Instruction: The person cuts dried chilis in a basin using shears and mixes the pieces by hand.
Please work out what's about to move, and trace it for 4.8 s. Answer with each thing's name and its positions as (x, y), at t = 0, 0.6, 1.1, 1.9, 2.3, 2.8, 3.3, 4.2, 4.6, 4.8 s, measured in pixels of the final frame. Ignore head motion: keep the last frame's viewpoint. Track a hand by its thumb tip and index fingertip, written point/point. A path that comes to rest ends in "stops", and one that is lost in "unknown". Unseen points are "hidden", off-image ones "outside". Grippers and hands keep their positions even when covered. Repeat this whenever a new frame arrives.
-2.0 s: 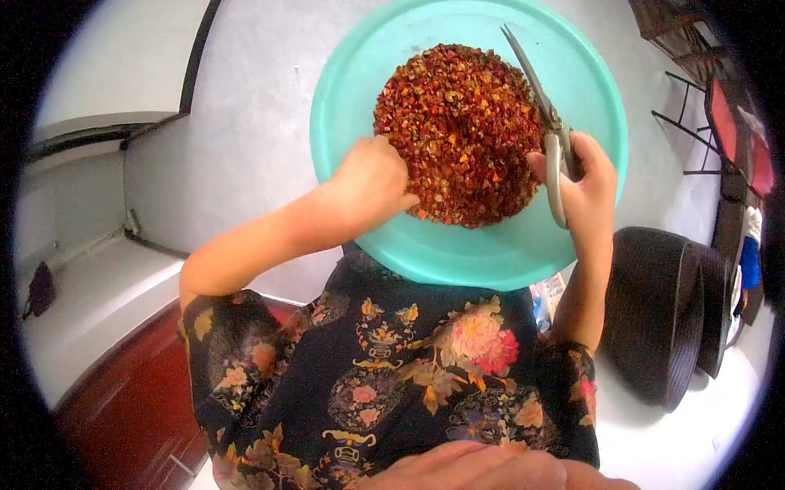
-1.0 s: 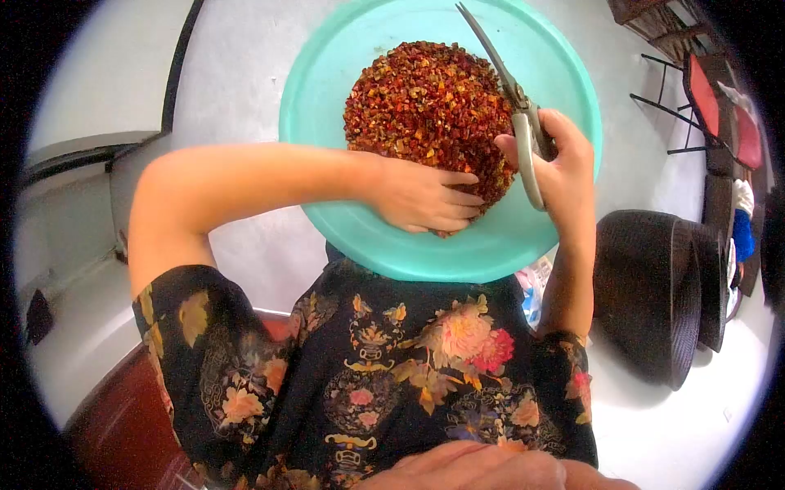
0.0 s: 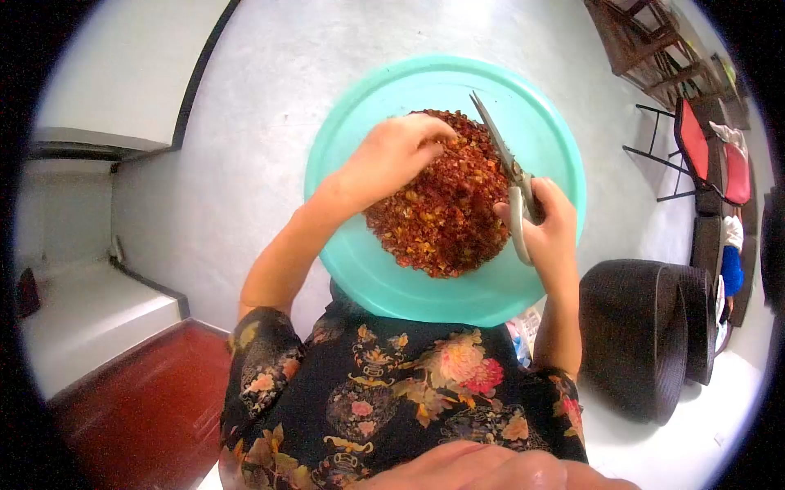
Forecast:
metal shears with grey handles: (515, 176) (538, 183) (519, 188) (494, 196) (487, 198) (490, 194) (485, 198) (503, 190) (492, 193) (492, 194)
left hand: (440, 153)/(449, 133) (439, 142)/(442, 132) (440, 170)/(446, 155) (438, 144)/(441, 145) (450, 165)/(451, 164) (440, 159)/(447, 158) (442, 157)/(448, 159) (445, 145)/(451, 144) (449, 148)/(450, 148) (449, 156)/(453, 150)
right hand: (494, 206)/(525, 201) (510, 212)/(536, 207) (505, 213)/(533, 210) (476, 239)/(511, 202) (474, 241)/(509, 213) (477, 236)/(511, 221) (477, 238)/(508, 224) (485, 229)/(517, 217) (478, 238)/(509, 203) (475, 237)/(508, 219)

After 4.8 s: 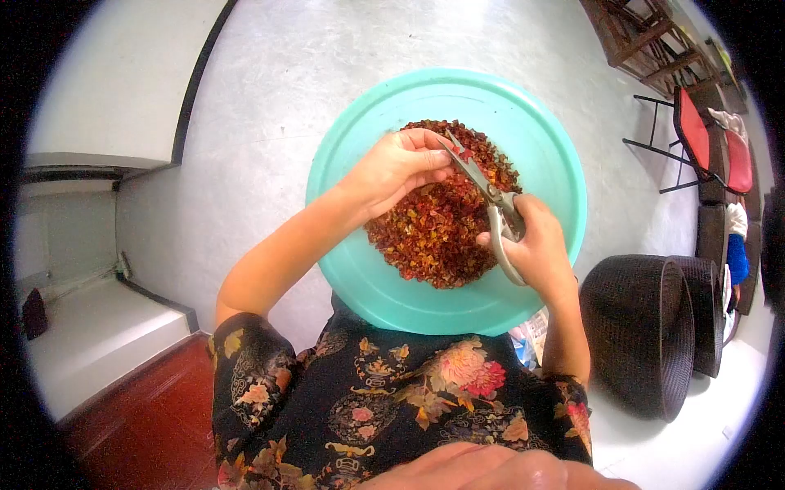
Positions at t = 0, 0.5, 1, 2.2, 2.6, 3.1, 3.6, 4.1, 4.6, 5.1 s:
metal shears with grey handles: (493, 194) (487, 193) (488, 198) (494, 193) (491, 195) (503, 192) (508, 181) (503, 182) (510, 176) (487, 187)
small bunch of dried chili pieces: (456, 153) (446, 160) (450, 163) (450, 156) (449, 161) (443, 154) (436, 147) (429, 140) (432, 145) (437, 148)
left hand: (447, 156)/(451, 150) (440, 158)/(443, 152) (443, 160)/(446, 153) (443, 156)/(445, 151) (447, 157)/(452, 154) (440, 170)/(450, 155) (433, 157)/(441, 148) (433, 139)/(446, 124) (431, 136)/(431, 137) (427, 140)/(440, 136)
right hand: (477, 239)/(511, 218) (482, 232)/(511, 225) (474, 244)/(507, 219) (479, 232)/(510, 226) (476, 240)/(512, 211) (495, 227)/(520, 215) (497, 221)/(521, 209) (494, 218)/(524, 210) (492, 219)/(519, 204) (498, 226)/(516, 204)

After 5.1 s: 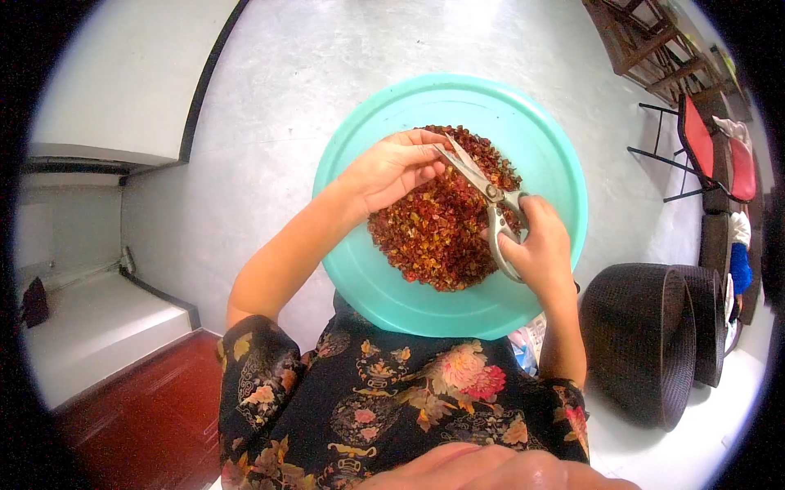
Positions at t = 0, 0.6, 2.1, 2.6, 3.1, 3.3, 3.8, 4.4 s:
metal shears with grey handles: (492, 194) (491, 197) (504, 190) (494, 196) (487, 195) (486, 195) (506, 186) (498, 190)
small bunch of dried chili pieces: (444, 154) (454, 171) hidden (458, 162) (451, 163) (450, 169) (452, 162) (455, 154)
left hand: (434, 147)/(447, 142) (455, 170)/(463, 170) (432, 185)/(436, 173) (445, 161)/(456, 157) (443, 164)/(451, 164) (445, 166)/(452, 165) (453, 180)/(466, 174) (449, 155)/(452, 153)
right hand: (502, 233)/(520, 211) (491, 236)/(516, 214) (490, 233)/(524, 217) (483, 241)/(519, 208) (500, 233)/(519, 218) (500, 234)/(516, 222) (499, 222)/(524, 215) (484, 234)/(520, 202)

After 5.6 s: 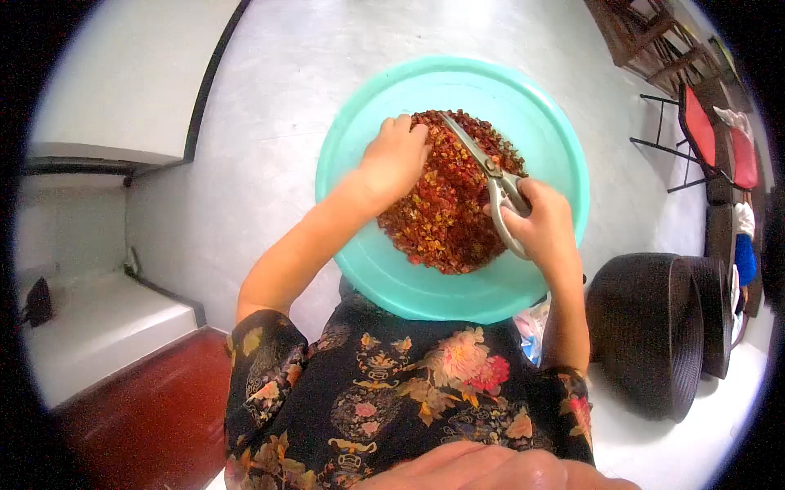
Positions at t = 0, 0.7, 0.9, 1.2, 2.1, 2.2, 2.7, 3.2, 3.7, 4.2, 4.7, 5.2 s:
metal shears with grey handles: (492, 169) (501, 150) (502, 149) (499, 150) (500, 153) (500, 153) (497, 168) (493, 177) (485, 183) (485, 185) (486, 183) (481, 190)
left hand: (422, 151)/(423, 130) (385, 139)/(413, 114) (364, 159)/(387, 134) (371, 153)/(379, 143) (418, 191)/(428, 163) (428, 195)/(441, 169) (437, 153)/(443, 149) (425, 138)/(436, 135) (423, 143)/(432, 141) (423, 150)/(427, 144) (424, 147)/(430, 138) (430, 156)/(437, 153)
right hand: (501, 207)/(518, 201) (508, 191)/(523, 183) (510, 191)/(526, 186) (507, 192)/(524, 186) (504, 192)/(522, 188) (504, 194)/(521, 189) (499, 206)/(519, 195) (488, 225)/(516, 186) (498, 226)/(515, 195) (500, 224)/(516, 209) (479, 232)/(509, 196) (495, 227)/(509, 206)

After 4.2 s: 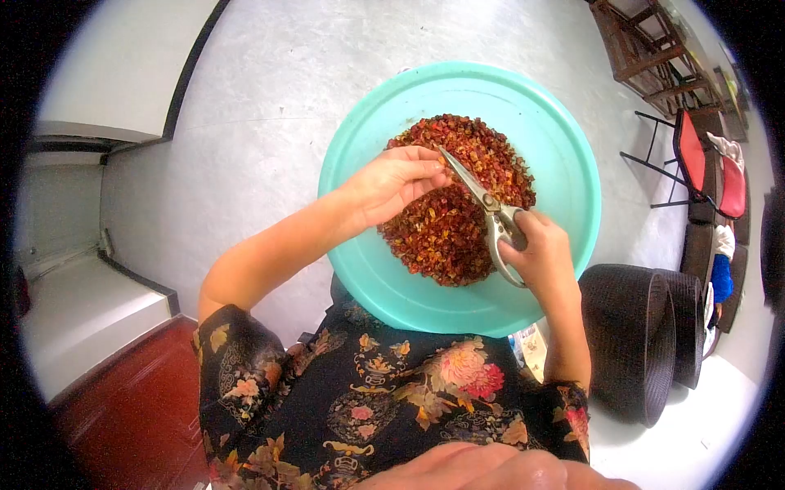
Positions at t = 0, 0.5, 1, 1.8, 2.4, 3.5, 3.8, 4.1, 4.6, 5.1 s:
metal shears with grey handles: (491, 203) (493, 204) (487, 208) (485, 204) (487, 201) (538, 166) (521, 162) (519, 158) (525, 163) (508, 183)
small bunch of dried chili pieces: (444, 164) (451, 167) (449, 175) (443, 171) (440, 166) hidden hidden hidden hidden (443, 144)
left hand: (437, 163)/(440, 157) (439, 162)/(445, 153) (443, 171)/(449, 167) (437, 168)/(444, 161) (436, 159)/(439, 155) (473, 154)/(473, 143) (503, 182)/(504, 173) (504, 233)/(504, 222) (465, 232)/(472, 224) (438, 113)/(464, 120)
right hand: (501, 243)/(518, 230) (483, 251)/(512, 217) (497, 245)/(511, 226) (497, 243)/(514, 216) (496, 243)/(516, 211) (521, 203)/(524, 193) (506, 202)/(512, 193) (505, 198)/(512, 190) (513, 198)/(520, 193) (501, 226)/(522, 190)

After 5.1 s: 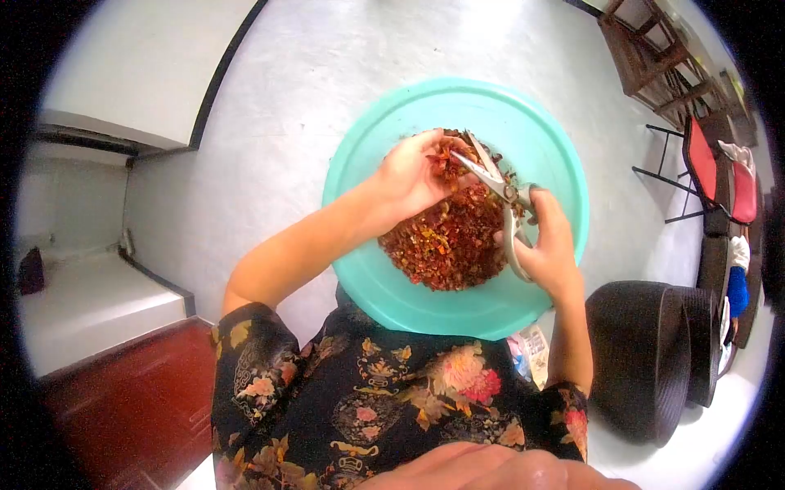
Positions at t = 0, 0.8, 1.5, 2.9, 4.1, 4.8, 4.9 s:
metal shears with grey handles: (509, 194) (500, 209) (523, 210) (504, 209) (530, 197) (503, 204) (502, 203)
small bunch of dried chili pieces: (446, 159) (462, 173) (461, 173) (467, 176) hidden (469, 171) (464, 172)
left hand: (440, 130)/(465, 136) (434, 124)/(487, 153) (451, 139)/(485, 148) (463, 186)/(469, 179) (451, 210)/(454, 199) (463, 174)/(469, 173) (464, 178)/(470, 175)
right hand: (503, 235)/(523, 201) (516, 243)/(527, 228) (506, 247)/(535, 231) (497, 248)/(529, 218) (512, 234)/(541, 223) (497, 245)/(525, 214) (499, 243)/(525, 216)

